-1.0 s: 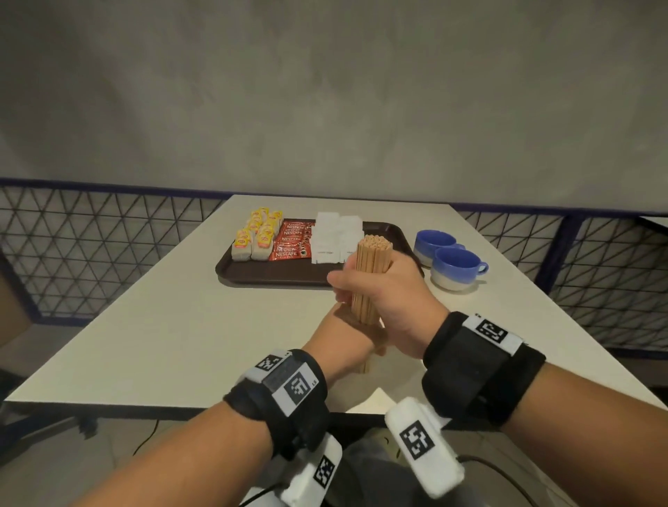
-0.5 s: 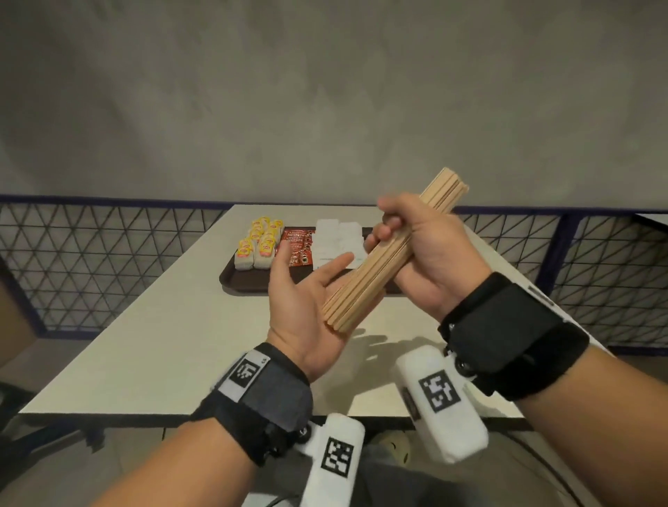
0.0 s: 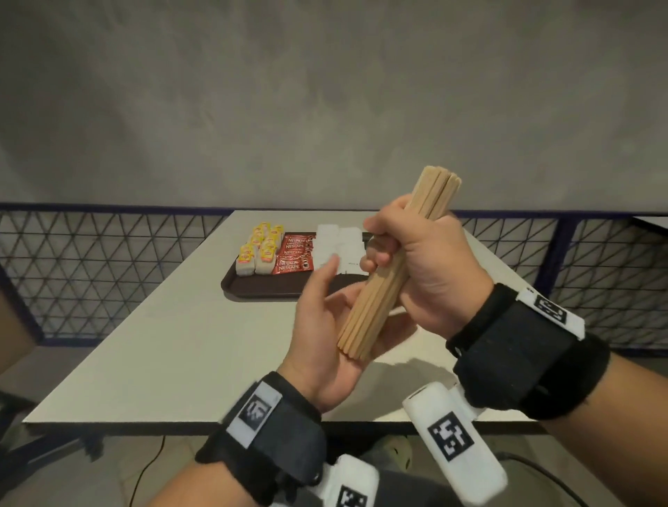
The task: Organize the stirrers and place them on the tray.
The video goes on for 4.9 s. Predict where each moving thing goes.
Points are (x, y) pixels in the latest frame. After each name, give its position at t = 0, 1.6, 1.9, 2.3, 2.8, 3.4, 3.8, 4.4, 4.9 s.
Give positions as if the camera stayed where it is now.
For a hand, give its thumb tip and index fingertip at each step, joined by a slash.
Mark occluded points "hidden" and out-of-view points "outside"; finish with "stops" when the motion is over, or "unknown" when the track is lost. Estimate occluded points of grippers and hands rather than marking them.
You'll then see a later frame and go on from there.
bundle of wooden stirrers: (398, 263) (379, 292) (385, 295) (357, 280) (350, 271) (371, 237) (381, 241) (378, 243) (373, 245)
left hand: (341, 256)/(396, 282) (419, 292)/(398, 294) (419, 296)/(402, 305) (372, 254)/(366, 264) (366, 253)/(361, 254) (360, 215)/(369, 236) (351, 292)/(349, 296) (345, 294)/(352, 294) (346, 302)/(354, 301)
right hand: (364, 224)/(397, 223) (353, 362)/(350, 351) (361, 334)/(370, 331) (357, 335)/(356, 315) (360, 323)/(361, 266) (374, 271)/(377, 240) (391, 264)/(396, 237) (387, 262)/(398, 251) (373, 262)/(385, 268)

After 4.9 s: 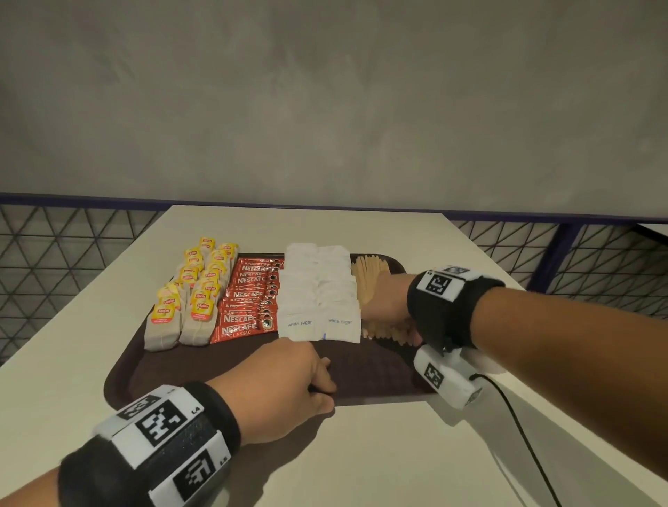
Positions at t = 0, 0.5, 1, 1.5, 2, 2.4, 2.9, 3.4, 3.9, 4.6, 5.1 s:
bundle of wooden stirrers: (375, 293) (382, 299) (380, 293) (380, 289) (375, 292) (374, 295) (376, 296) (285, 215) stops
dark brown tray with sachets: (286, 324) (286, 324) (286, 324) (286, 324) (286, 324) (286, 324) (286, 324) (286, 324) (288, 318) (260, 242) (252, 232)
left hand: (335, 396)/(346, 386) (341, 400)/(355, 393) (340, 401)/(355, 387) (338, 401)/(353, 389) (340, 400)/(353, 387) (337, 397)/(349, 385) (337, 400)/(352, 389) (275, 397)/(294, 389) (169, 386)/(173, 383) (173, 269)/(178, 265) (163, 254)/(173, 257)
right hand: (371, 310)/(387, 317) (418, 347)/(402, 352) (401, 331)/(386, 335) (380, 338)/(363, 338) (375, 309)/(371, 300) (382, 313)/(385, 314) (390, 310)/(394, 318) (411, 395)/(401, 399) (418, 383)/(410, 380) (332, 275)/(333, 279) (318, 258)/(321, 266)

